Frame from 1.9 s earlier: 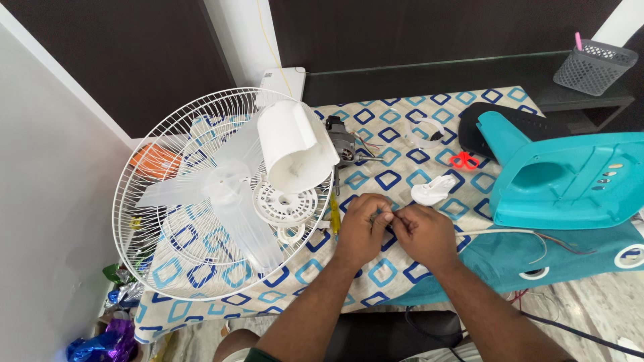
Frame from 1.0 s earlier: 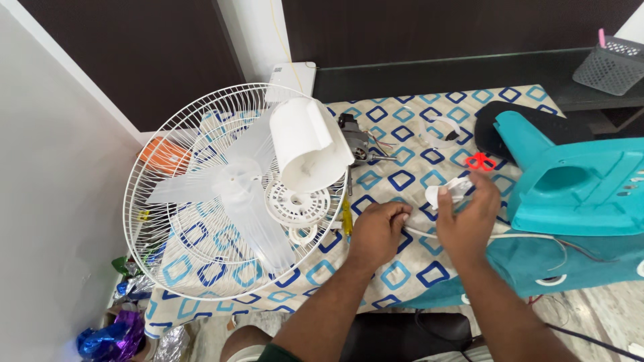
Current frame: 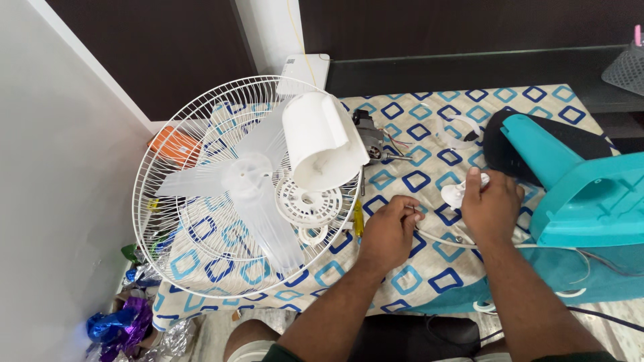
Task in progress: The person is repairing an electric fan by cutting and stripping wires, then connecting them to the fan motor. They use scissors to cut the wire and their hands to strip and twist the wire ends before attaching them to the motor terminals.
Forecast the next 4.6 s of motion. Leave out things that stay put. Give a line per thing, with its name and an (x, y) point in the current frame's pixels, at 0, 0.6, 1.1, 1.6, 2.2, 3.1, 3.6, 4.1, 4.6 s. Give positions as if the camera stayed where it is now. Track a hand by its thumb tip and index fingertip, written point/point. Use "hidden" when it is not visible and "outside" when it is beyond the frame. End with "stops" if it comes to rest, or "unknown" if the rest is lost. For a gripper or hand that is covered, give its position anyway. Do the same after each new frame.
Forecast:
red-handled scissors: (493, 175) (483, 185) (474, 186) (478, 194) (479, 199) (447, 254) (446, 256) (460, 247) (422, 248)
white power cable: (473, 246) (474, 247) (472, 247) (472, 247) (465, 252) (508, 255) (516, 258) (519, 257) (502, 257)
small white plastic piece: (458, 192) (448, 191) (439, 193) stops
teal fan base: (589, 197) (591, 198) (620, 203) stops
left hand: (415, 215)/(414, 206) (417, 215)/(414, 207) (418, 216)/(415, 208) (413, 211)/(418, 208) (416, 216)/(408, 210) (421, 220)/(422, 211) (421, 224)/(420, 217) stops
right hand: (473, 173)/(482, 176) (476, 186)/(488, 177) (462, 188)/(482, 181) (469, 193)/(480, 180) (470, 194)/(470, 180) (441, 256)/(445, 241) (459, 259)/(444, 240) (452, 254)/(453, 239) (419, 251)/(418, 257)

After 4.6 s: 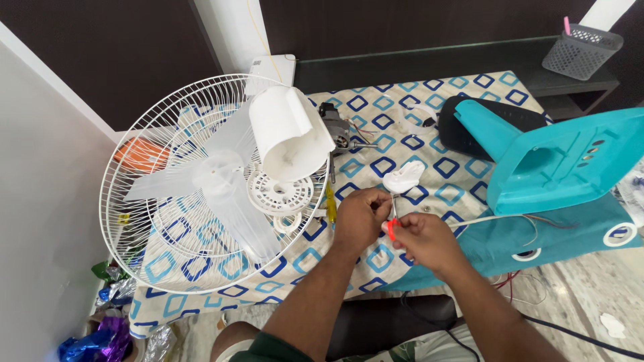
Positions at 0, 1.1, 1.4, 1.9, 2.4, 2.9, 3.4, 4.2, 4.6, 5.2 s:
red-handled scissors: (392, 223) (401, 228) (408, 225) (399, 227) (399, 227) (404, 227) (411, 220) (406, 224) (407, 223) (414, 215)
left hand: (391, 204)/(388, 199) (391, 202)/(388, 197) (389, 203)/(386, 199) (387, 204)/(385, 198) (387, 204)/(384, 201) (386, 204)/(384, 199) (388, 201)/(384, 197) (395, 198)/(386, 200) (390, 197)/(381, 187) (385, 200)/(382, 190)
right hand: (392, 228)/(391, 235) (396, 236)/(397, 234) (398, 227)/(401, 230) (392, 234)/(396, 234) (392, 233)/(394, 235) (396, 231)/(398, 235) (401, 219)/(399, 225) (399, 228)/(394, 234) (399, 227)/(396, 230) (406, 215)/(406, 224)

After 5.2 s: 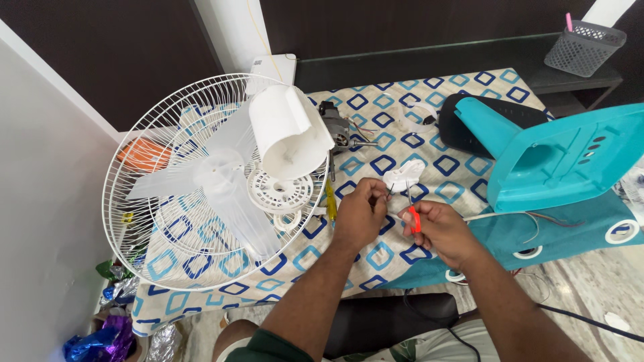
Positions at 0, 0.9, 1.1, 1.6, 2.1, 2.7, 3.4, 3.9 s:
red-handled scissors: (414, 213) (406, 220) (403, 222) stops
right hand: (405, 214)/(405, 223) (395, 222)/(399, 228) (393, 225)/(397, 230) (392, 229)/(396, 231) (391, 232)/(397, 231) stops

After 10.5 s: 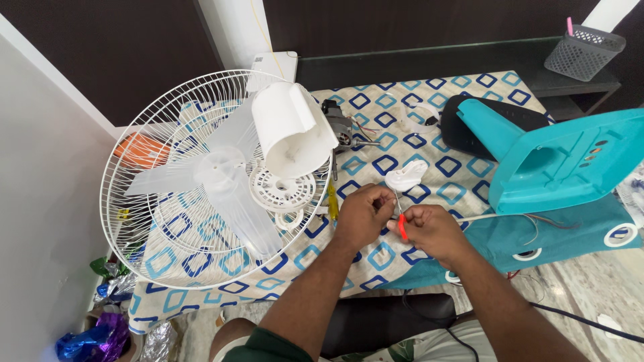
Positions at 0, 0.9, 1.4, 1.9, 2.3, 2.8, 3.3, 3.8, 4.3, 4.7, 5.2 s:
right hand: (390, 226)/(398, 233) (400, 232)/(407, 232) (402, 236)/(405, 231) (400, 235)/(406, 236) (398, 230)/(403, 231) (401, 228)/(404, 229) (397, 232)/(404, 235) (395, 236)/(402, 237) stops

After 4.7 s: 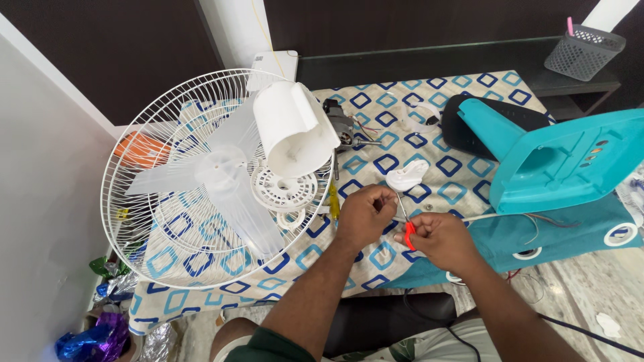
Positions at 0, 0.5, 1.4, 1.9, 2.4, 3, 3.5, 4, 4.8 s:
right hand: (398, 237)/(402, 236) (399, 239)/(409, 240) (396, 235)/(404, 234) (394, 238)/(405, 239) (395, 236)/(405, 236) (392, 234)/(405, 236) (394, 234)/(404, 235) (397, 238)/(403, 238) (411, 229)/(406, 227)

